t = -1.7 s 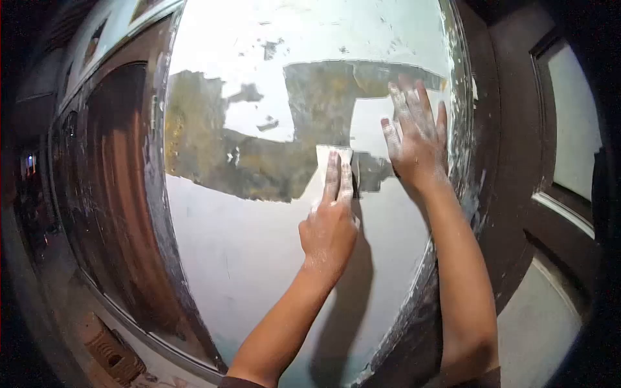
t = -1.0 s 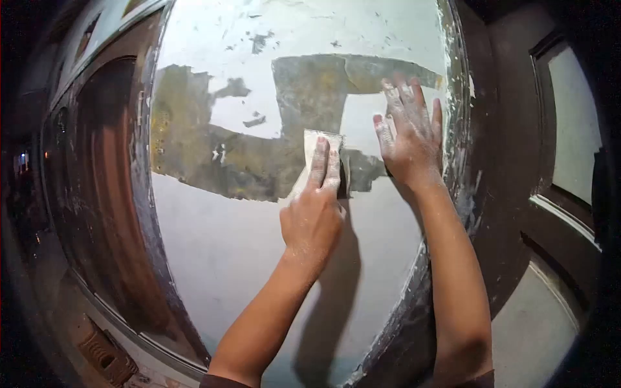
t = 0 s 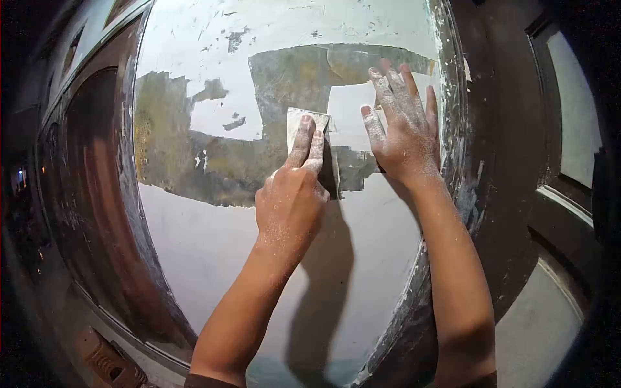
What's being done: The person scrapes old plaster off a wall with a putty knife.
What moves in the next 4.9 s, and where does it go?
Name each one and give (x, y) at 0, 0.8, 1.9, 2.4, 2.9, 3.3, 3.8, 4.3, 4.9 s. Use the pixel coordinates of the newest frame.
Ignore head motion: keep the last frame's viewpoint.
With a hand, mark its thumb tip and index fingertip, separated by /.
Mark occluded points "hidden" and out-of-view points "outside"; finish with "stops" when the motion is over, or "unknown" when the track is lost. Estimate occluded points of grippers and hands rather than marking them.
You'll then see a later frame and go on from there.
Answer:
metal putty knife: (306, 134) (310, 100) (312, 162) (309, 146) (310, 114) (313, 98) (308, 176) (314, 169) (313, 159)
left hand: (306, 182)/(316, 132) (307, 144)/(318, 104) (315, 214)/(324, 161) (312, 196)/(321, 147) (308, 157)/(321, 136) (305, 142)/(321, 109) (308, 225)/(321, 175) (315, 220)/(325, 169) (316, 211)/(328, 159)

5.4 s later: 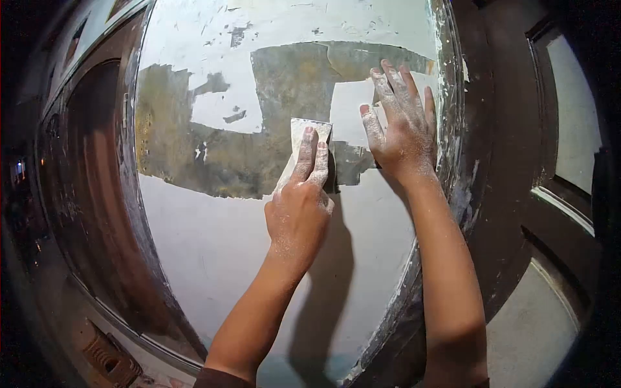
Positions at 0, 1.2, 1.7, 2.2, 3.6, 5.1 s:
metal putty knife: (310, 144) (311, 113) (314, 98) (341, 119) (386, 147) (366, 128)
left hand: (309, 194)/(323, 143) (307, 154)/(323, 120) (309, 139)/(326, 107) (332, 145)/(323, 87) (292, 142)/(298, 105) unknown

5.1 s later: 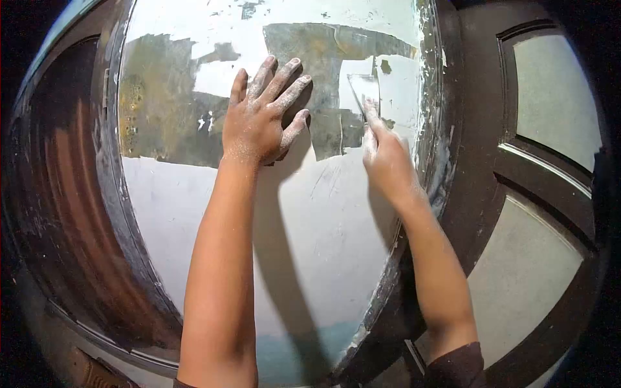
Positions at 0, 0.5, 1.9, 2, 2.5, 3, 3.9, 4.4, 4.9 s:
metal putty knife: (367, 99) (368, 91) (368, 89) (369, 105) (368, 124) (365, 100) (368, 96) (361, 110) (362, 91)
right hand: (368, 136)/(367, 112) (372, 134)/(367, 123) (369, 125)/(369, 95) (367, 139)/(369, 106) (367, 154)/(367, 124) (368, 135)/(369, 108) (363, 137)/(366, 106) (355, 144)/(360, 113) (358, 133)/(363, 102)

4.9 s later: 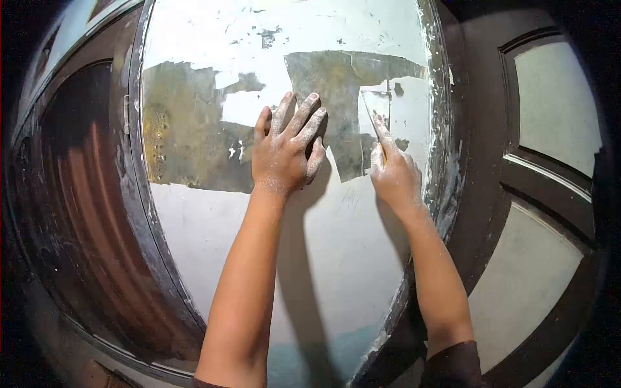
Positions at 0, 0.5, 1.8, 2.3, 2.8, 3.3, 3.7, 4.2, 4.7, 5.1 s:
metal putty knife: (378, 114) (376, 130) (377, 119) (382, 118) (382, 114) (379, 117) (376, 141) (379, 127) (385, 109) (390, 116)
left hand: (313, 141)/(322, 111) (313, 142)/(321, 111) (320, 139)/(322, 112) (327, 133)/(332, 101) (326, 137)/(330, 102) (325, 137)/(328, 104) (324, 135)/(327, 103) (320, 133)/(325, 103) stops
right hand: (376, 155)/(380, 125) (370, 168)/(374, 141) (372, 162)/(376, 129) (383, 155)/(382, 127) (379, 152)/(380, 128) (378, 145)/(377, 122) (376, 169)/(373, 153) (378, 163)/(380, 133) (382, 145)/(383, 115) (389, 146)/(389, 117)

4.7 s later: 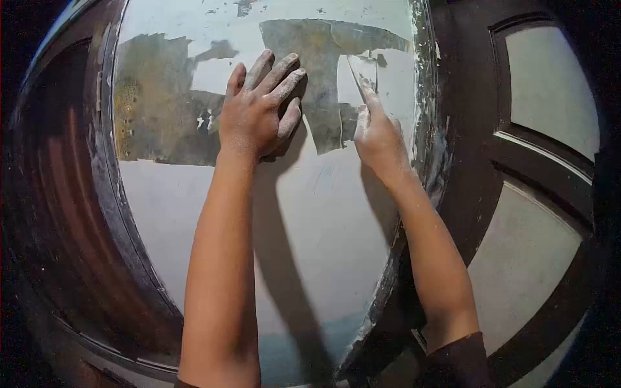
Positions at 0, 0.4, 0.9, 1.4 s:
metal putty knife: (366, 79) (372, 85) (381, 81) (387, 93)
left hand: (292, 101)/(300, 70) (291, 100)/(301, 70) (305, 98)/(309, 64) (320, 99)/(320, 63)
right hand: (363, 115)/(364, 85) (371, 116)/(370, 87) (380, 112)/(377, 101) (385, 132)/(386, 104)

